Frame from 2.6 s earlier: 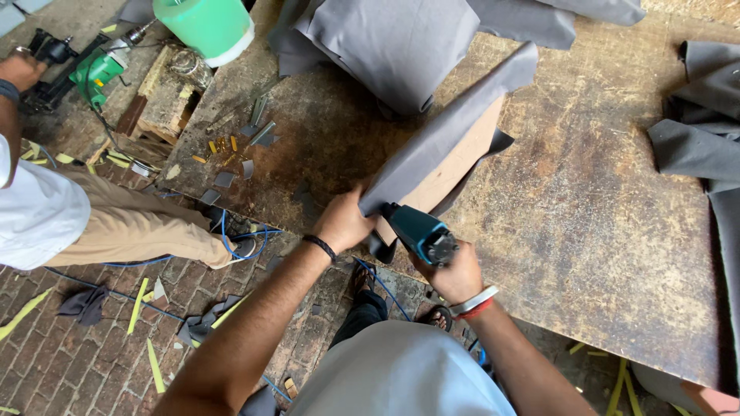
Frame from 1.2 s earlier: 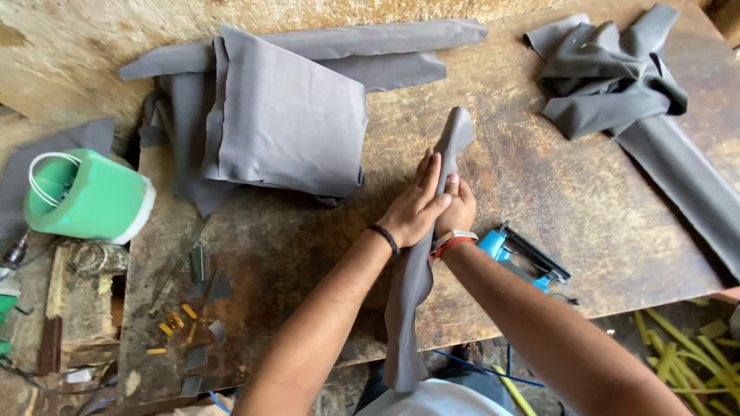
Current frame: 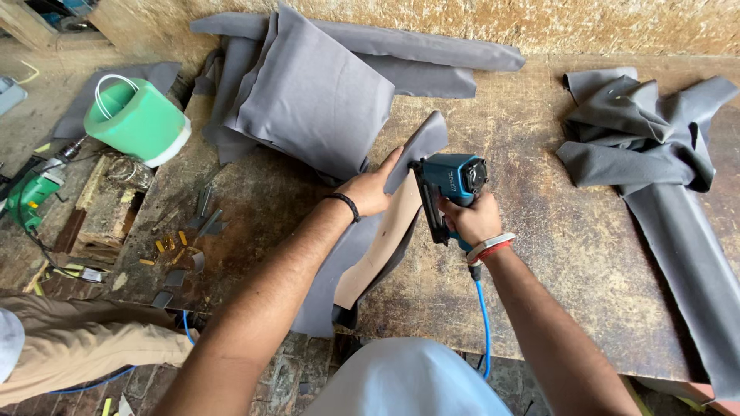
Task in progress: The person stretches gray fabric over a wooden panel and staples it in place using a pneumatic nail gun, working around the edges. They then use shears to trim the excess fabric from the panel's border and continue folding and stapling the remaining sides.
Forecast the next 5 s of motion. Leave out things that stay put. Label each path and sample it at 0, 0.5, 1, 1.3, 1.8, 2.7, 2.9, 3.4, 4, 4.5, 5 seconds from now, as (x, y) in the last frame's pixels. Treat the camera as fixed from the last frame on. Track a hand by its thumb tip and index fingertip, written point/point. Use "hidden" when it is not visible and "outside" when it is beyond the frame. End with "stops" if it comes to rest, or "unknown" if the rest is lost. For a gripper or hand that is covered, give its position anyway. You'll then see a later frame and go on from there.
wooden panel covered with gray fabric: (376, 225) (374, 228) (393, 211) (418, 218) (404, 218) (387, 204) (383, 201) (379, 207) (387, 205) (391, 202) (394, 204)
blue pneumatic nail gun: (449, 194) (427, 216) (478, 261) (478, 261) (478, 261) (474, 237) (448, 220) (424, 205) (413, 241) (403, 269) (485, 257)
left hand: (384, 199)/(396, 143) (375, 208)/(386, 144) (405, 194)/(395, 155) (394, 229)/(399, 201) (420, 190)/(410, 155) (378, 212)/(374, 164) (375, 207)/(371, 155) (374, 213)/(374, 155) (381, 193)/(376, 160) (383, 196)/(374, 163) (392, 218)/(382, 173)
right hand: (440, 204)/(445, 206) (426, 232)/(433, 231) (441, 222)/(429, 232) (442, 204)/(428, 206) (422, 203)/(412, 201) (460, 255)/(476, 243) (439, 230)/(443, 220) (413, 214)/(419, 210) (410, 257)/(411, 243) (400, 284)/(405, 274) (467, 272)/(488, 249)

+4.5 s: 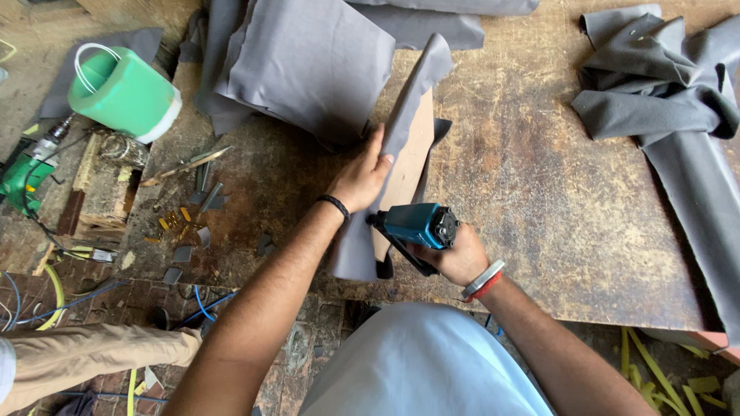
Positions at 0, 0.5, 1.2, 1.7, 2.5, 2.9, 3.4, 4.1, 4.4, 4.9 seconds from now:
wooden panel covered with gray fabric: (399, 162) (402, 164) (406, 177) (374, 192) (402, 220) (381, 217) (376, 212) (370, 213) (370, 218) (392, 175)
blue pneumatic nail gun: (416, 231) (497, 216) (500, 226) (500, 226) (500, 226) (500, 226) (497, 220) (445, 152) (431, 174) (483, 208)
left hand: (391, 156)/(379, 120) (401, 178)/(388, 130) (345, 190)/(363, 189) (345, 157)/(339, 110) (421, 160)/(412, 123) (400, 166)/(382, 126) (387, 169)/(380, 115) (385, 171)/(377, 112) (375, 184)/(372, 118) (406, 144)/(390, 97)
right hand: (413, 247)/(418, 236) (479, 232)/(500, 207) (399, 169)/(398, 137) (416, 165)/(418, 187) (440, 153)/(423, 157) (417, 142)/(404, 157) (481, 228)/(499, 207) (431, 163)/(431, 153) (423, 189)/(425, 173) (449, 208)/(462, 195)

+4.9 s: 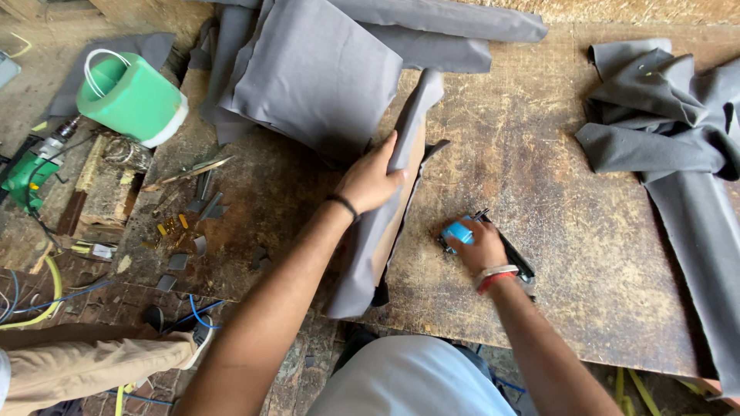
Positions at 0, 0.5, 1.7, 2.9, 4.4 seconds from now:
wooden panel covered with gray fabric: (391, 202) (433, 213) (379, 195) (382, 197) (383, 237)
blue pneumatic nail gun: (481, 240) (498, 254) (478, 243) (428, 206) (483, 260)
left hand: (406, 173)/(393, 125) (419, 221)/(409, 189) (380, 193)/(371, 140) (382, 194)/(370, 143) (303, 249)/(306, 235)
right hand: (447, 236)/(461, 222) (464, 190)/(446, 193) (459, 262)/(482, 236) (419, 222)/(422, 215) (422, 273)/(429, 259)

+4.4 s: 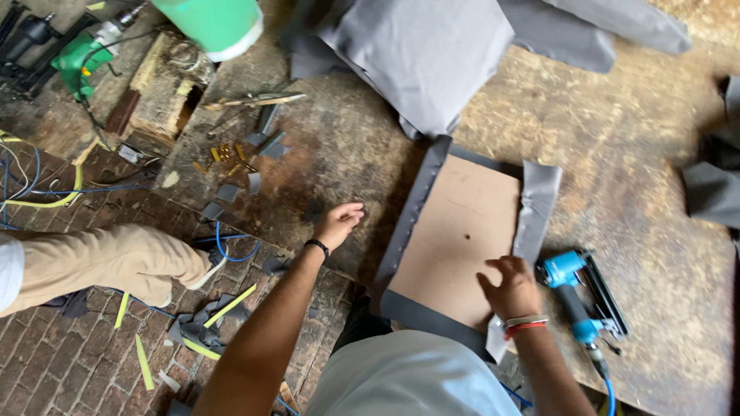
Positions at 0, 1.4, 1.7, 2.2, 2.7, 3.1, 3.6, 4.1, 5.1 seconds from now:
wooden panel covered with gray fabric: (462, 240) (462, 240) (462, 240) (462, 240) (462, 240) (447, 223) (450, 222) stops
large metal shears: (254, 101) (260, 88) (323, 182) (403, 239) (420, 278) (446, 284) (444, 295) (430, 283) (430, 282)
left hand: (358, 218)/(362, 202) (253, 106)/(254, 94) (349, 184)/(341, 183) (423, 243)/(416, 242) (436, 284)/(433, 277) (381, 275)/(363, 252) (358, 254)/(358, 251) (369, 274)/(370, 275) (366, 276)/(370, 280)
right hand: (480, 276)/(489, 263) (397, 285)/(437, 234) (396, 269)/(431, 233) (414, 299)/(418, 282) (432, 319)/(436, 324) (460, 303)/(468, 318) (473, 316)/(488, 328) (453, 295)/(477, 303) (452, 303)/(479, 302)

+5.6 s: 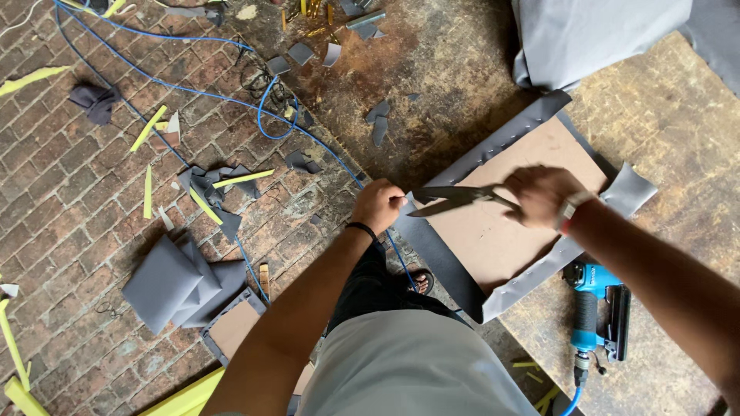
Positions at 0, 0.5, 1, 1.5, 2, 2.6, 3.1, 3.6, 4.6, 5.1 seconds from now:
wooden panel covered with gray fabric: (523, 206) (519, 206) (521, 202) (521, 210) (521, 210) (521, 210) (508, 208) (505, 207) (504, 209) (495, 203)
large metal shears: (476, 194) (447, 191) (425, 220) (459, 264) (434, 302) (427, 376) (431, 353) (434, 357) (434, 367) (433, 327)
left hand: (404, 197)/(402, 198) (402, 197)/(400, 195) (413, 203)/(411, 200) (371, 206)/(378, 205) (351, 224)/(354, 218) (456, 306)/(452, 303) (479, 314)/(475, 314) (471, 310)/(468, 310) (460, 308)/(457, 307) (425, 290)/(426, 288)
right hand: (506, 212)/(513, 181) (469, 211)/(467, 185) (440, 252)/(456, 237) (442, 291)/(450, 309) (414, 320)/(408, 338) (398, 392)/(385, 397) (406, 363)/(394, 375) (407, 368)/(397, 390) (411, 386)/(404, 408) (435, 366)/(420, 375)

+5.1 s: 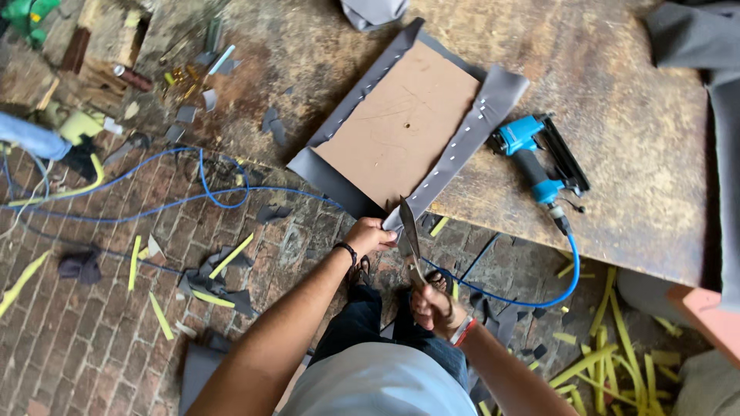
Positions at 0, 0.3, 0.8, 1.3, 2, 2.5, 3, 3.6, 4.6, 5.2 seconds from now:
wooden panel covered with gray fabric: (402, 125) (400, 123) (397, 119) (381, 126) (342, 143) (339, 140) (343, 141) (348, 151) (349, 157) (349, 158)
large metal shears: (413, 257) (404, 240) (424, 223) (482, 221) (486, 259) (450, 244) (459, 241) (473, 260) (445, 263) (430, 243)
left hand: (395, 234)/(398, 233) (387, 233)/(389, 232) (368, 214)/(353, 190) (373, 209)/(389, 184) (383, 220)/(388, 198) (397, 223)/(406, 218) (409, 224)/(416, 215) (426, 221)/(432, 212) (442, 225)/(448, 217) (453, 215)/(455, 205)
right hand: (431, 288)/(428, 305) (419, 268)/(423, 287) (428, 253)/(439, 271) (471, 248)/(476, 271) (497, 295)/(517, 278) (473, 275)/(489, 250) (479, 270)/(496, 259) (489, 291)/(509, 280) (434, 298)/(464, 299) (422, 273)/(440, 282)

